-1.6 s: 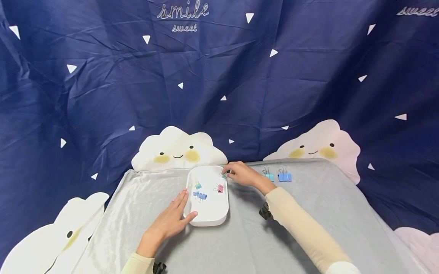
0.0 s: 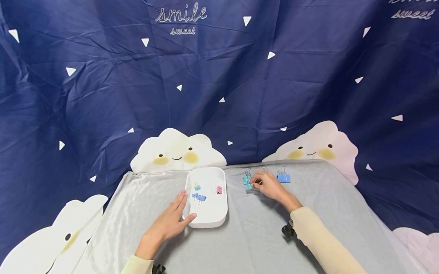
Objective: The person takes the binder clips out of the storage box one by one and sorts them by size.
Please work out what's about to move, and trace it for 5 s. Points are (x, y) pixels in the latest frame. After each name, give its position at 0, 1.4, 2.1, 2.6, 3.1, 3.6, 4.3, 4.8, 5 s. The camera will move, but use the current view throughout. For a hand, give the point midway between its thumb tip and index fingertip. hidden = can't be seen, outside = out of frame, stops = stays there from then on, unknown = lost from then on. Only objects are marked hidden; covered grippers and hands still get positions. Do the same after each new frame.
right hand: (256, 184) (257, 184) (225, 178) (214, 184) (221, 193) (223, 196) (220, 191) stops

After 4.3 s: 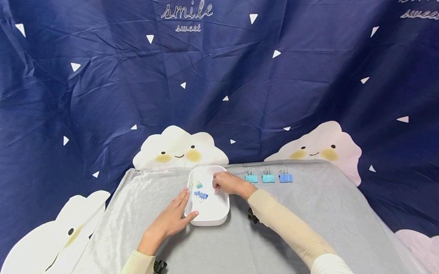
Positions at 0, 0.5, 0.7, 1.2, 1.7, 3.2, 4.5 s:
pink binder clip: (217, 190) (216, 189) (217, 189) (220, 186) (227, 182) (266, 184) (271, 190)
right hand: (222, 190) (222, 187) (222, 187) (224, 184) (233, 179) (272, 183) (279, 189)

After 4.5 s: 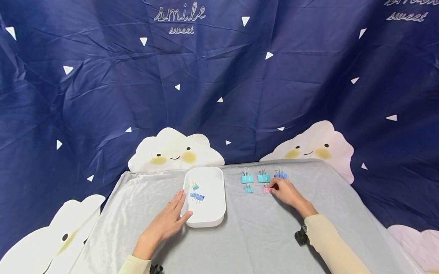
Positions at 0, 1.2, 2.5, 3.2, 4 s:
right hand: (274, 189) (264, 177) (200, 191) (207, 198) (203, 192)

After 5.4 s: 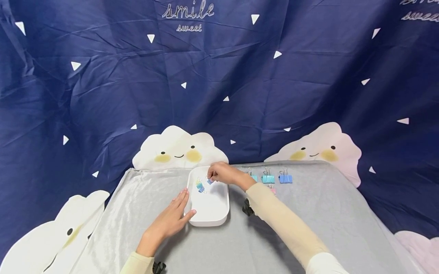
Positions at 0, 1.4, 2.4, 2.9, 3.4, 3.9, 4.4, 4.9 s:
medium blue binder clip: (210, 181) (256, 175) (288, 191) stops
right hand: (215, 180) (263, 173) (295, 188) (297, 189) (297, 188) (290, 177) (254, 174) (218, 175)

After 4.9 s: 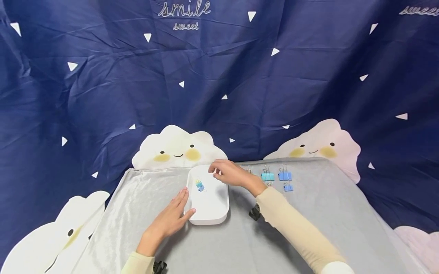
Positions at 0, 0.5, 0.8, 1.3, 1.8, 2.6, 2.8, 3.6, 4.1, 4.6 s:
small yellow binder clip: (198, 181) (200, 183) (202, 185) (204, 187) (203, 186) (205, 180) (205, 179) (213, 177) (225, 178) (246, 188)
right hand: (217, 174) (200, 179) (200, 187) (211, 189) (213, 186) (209, 180) (209, 179) (218, 175) (230, 176) (252, 185)

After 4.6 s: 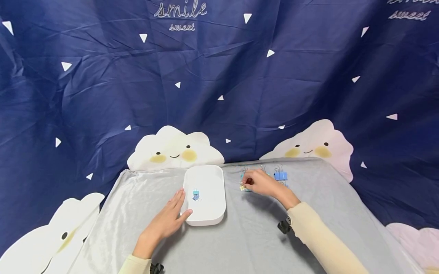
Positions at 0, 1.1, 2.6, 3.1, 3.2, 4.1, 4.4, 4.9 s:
small yellow binder clip: (242, 188) (251, 202) (252, 201) (252, 201) (252, 201) (252, 201) (252, 201) hidden
right hand: (249, 185) (258, 200) (228, 183) (207, 181) (205, 182) (204, 200) (206, 198) (203, 189)

